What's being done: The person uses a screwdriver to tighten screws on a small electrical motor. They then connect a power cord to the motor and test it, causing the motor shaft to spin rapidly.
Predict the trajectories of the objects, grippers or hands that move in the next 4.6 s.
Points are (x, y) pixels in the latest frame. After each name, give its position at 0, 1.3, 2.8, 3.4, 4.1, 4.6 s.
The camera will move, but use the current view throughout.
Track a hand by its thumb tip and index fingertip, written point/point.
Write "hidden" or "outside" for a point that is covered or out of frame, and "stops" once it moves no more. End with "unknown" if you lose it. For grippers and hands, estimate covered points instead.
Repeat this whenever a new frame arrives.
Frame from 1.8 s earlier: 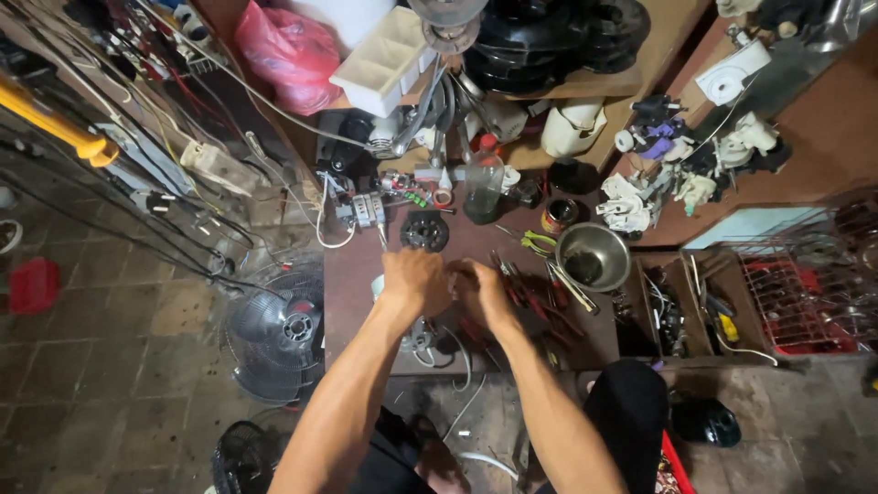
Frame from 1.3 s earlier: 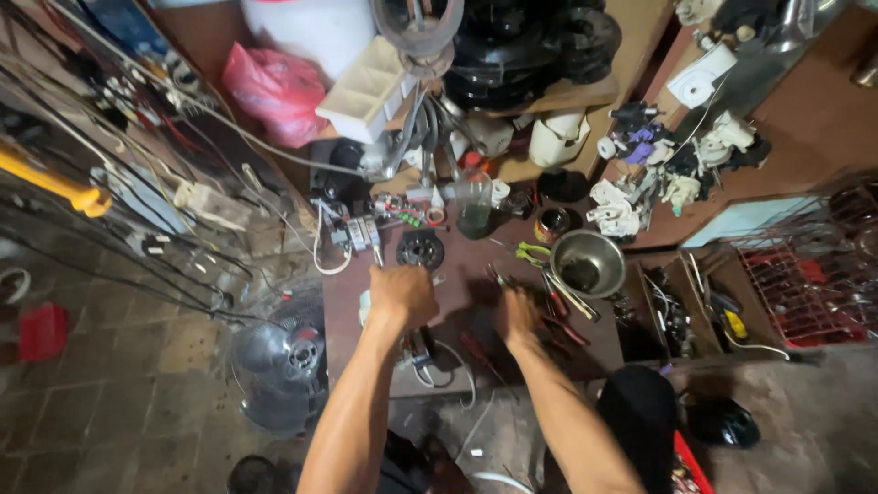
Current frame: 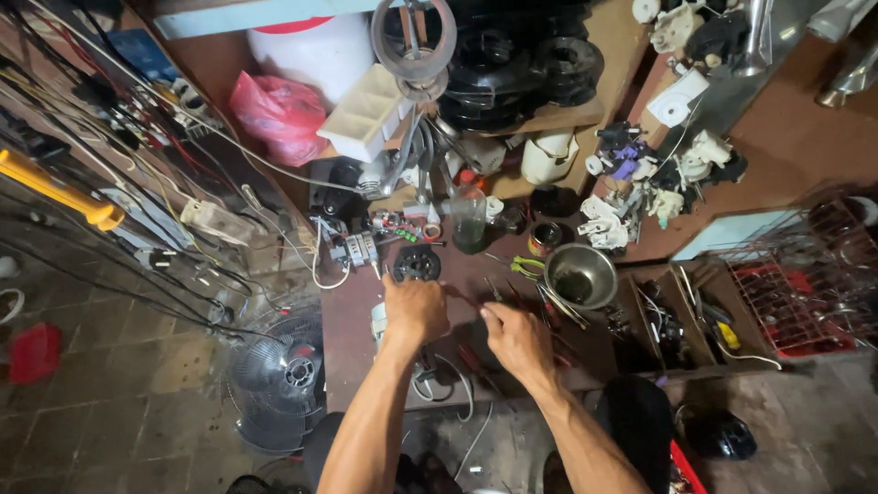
slim all-red screwdriver: (477, 309) (465, 307) (499, 285) (478, 292) (508, 303) (529, 360)
right hand: (486, 313)/(483, 309) (474, 318)/(471, 315) (519, 289)/(512, 288) (498, 300)/(493, 302) (516, 305)/(512, 314) (422, 387)/(437, 330)

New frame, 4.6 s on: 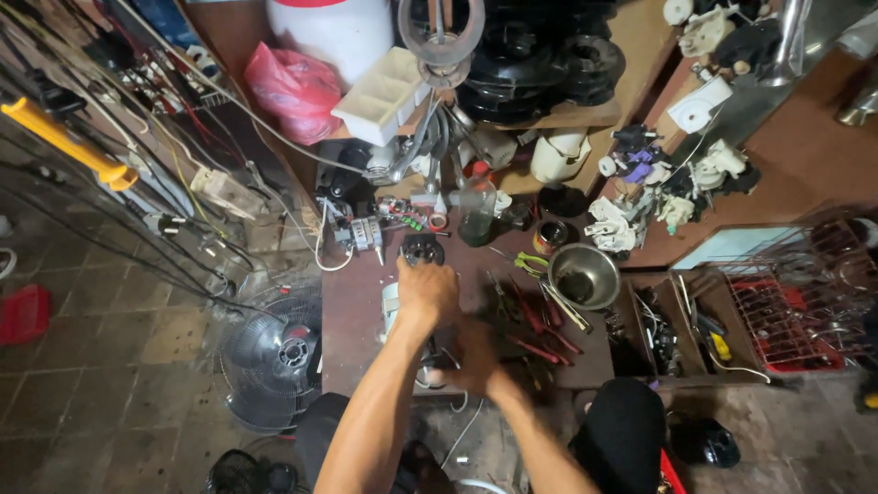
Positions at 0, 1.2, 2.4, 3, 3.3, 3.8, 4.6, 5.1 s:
fan motor with black mount and red knob: (417, 316) (364, 335) (376, 380) (378, 398) (379, 398) (381, 396) (394, 385) (399, 386)
left hand: (448, 294)/(444, 296) (337, 343)/(379, 335) (350, 393)/(377, 384) (324, 390)/(349, 369) (323, 390)/(352, 366) (329, 387)/(358, 365) (343, 376)/(371, 367) (343, 362)/(379, 361)
right hand: (421, 373)/(440, 318) (400, 412)/(410, 397) (402, 428)/(403, 402) (429, 421)/(425, 394) (432, 397)/(424, 385) (426, 402)/(431, 398) (430, 390)/(450, 406) (430, 401)/(445, 322)

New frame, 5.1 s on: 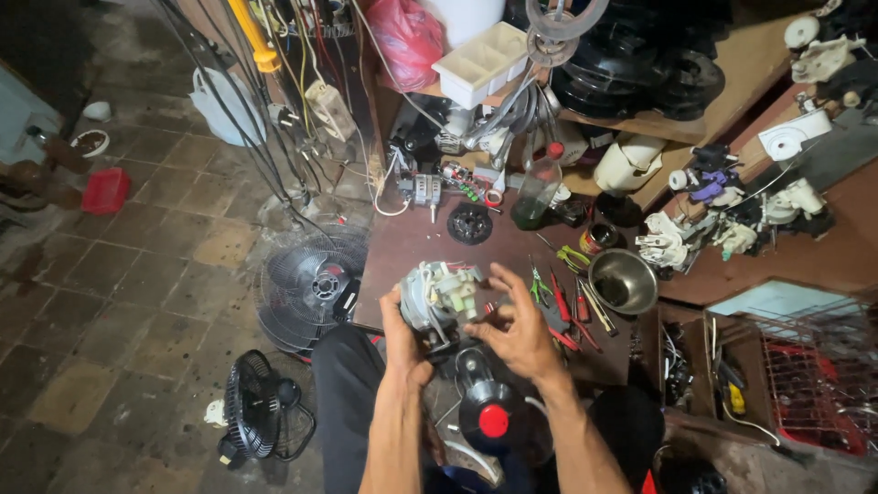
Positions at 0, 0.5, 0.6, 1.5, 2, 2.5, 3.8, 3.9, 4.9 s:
fan motor with black mount and red knob: (442, 307) (452, 310) (452, 310) (450, 315) (467, 305) (456, 312) (410, 275) stops
left hand: (402, 271)/(428, 283) (431, 279)/(464, 295) (429, 278)/(465, 296) (428, 276)/(471, 286) (423, 268)/(469, 276) (474, 340)/(436, 290) (424, 281)/(399, 278) (426, 281)/(399, 278) (432, 283)/(392, 274)
right hand: (466, 327)/(496, 264) (469, 344)/(476, 270) (469, 344)/(477, 269) (458, 359)/(473, 282) (478, 342)/(494, 274) (468, 331)/(475, 281) (441, 267)/(439, 268) (428, 279)/(429, 280) (435, 282)/(437, 281)

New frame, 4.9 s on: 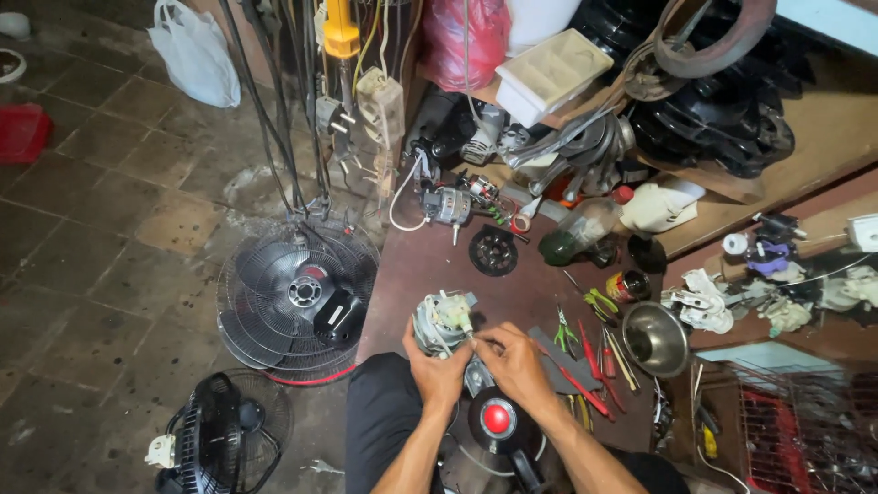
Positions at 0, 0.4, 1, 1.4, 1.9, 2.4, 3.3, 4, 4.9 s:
right hand: (475, 341)/(474, 336) (478, 343)/(476, 339) (473, 344)/(476, 339) (476, 344)/(475, 341) (482, 347)/(484, 349) (474, 350)/(476, 348) (486, 352)/(489, 348) (480, 360)/(481, 350) (480, 358)/(487, 352)

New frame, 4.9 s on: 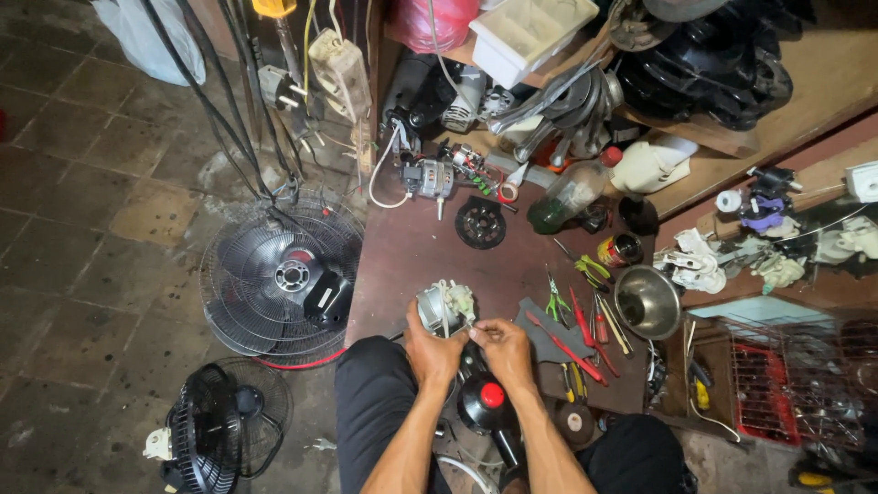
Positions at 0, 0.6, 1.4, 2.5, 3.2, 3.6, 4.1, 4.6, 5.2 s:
red-handled screwdriver with steel shaft: hidden hidden hidden hidden hidden hidden hidden (507, 332) (577, 362)
right hand: (471, 334)/(479, 328) (473, 331)/(470, 333) (473, 330)/(474, 331) (473, 327)/(472, 333) (471, 328)/(473, 333) (473, 326)/(470, 339) (471, 330)/(475, 334) (506, 335)/(512, 326) (581, 369)/(584, 366)

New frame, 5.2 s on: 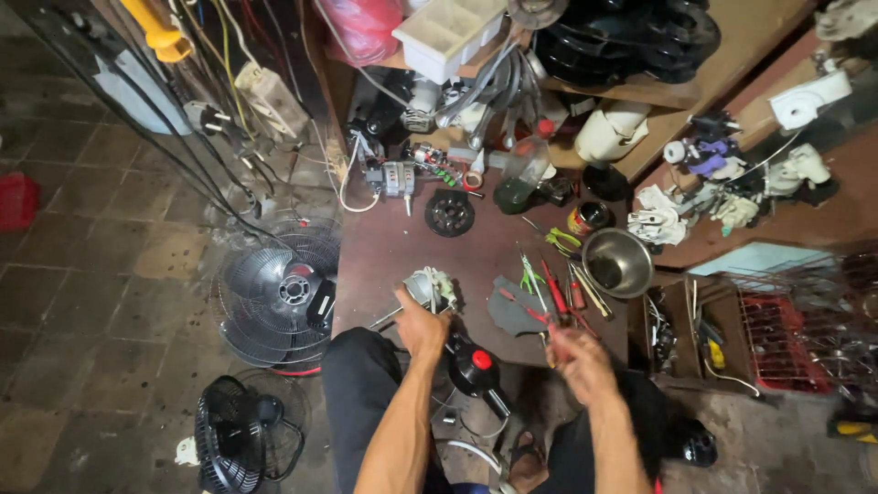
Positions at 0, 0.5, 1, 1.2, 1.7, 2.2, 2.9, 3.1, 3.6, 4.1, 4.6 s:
red-handled screwdriver with steel shaft: (551, 329) (493, 341) (488, 337) (488, 337) (490, 332) (486, 334) (484, 327) stops
right hand: (556, 335)/(560, 333) (503, 354)/(495, 338) (494, 344)/(486, 338) (493, 344)/(486, 337) (502, 346)/(508, 329) (491, 350)/(498, 338) (498, 341)/(501, 341) (505, 335)/(505, 337) (498, 337)/(498, 342) stops

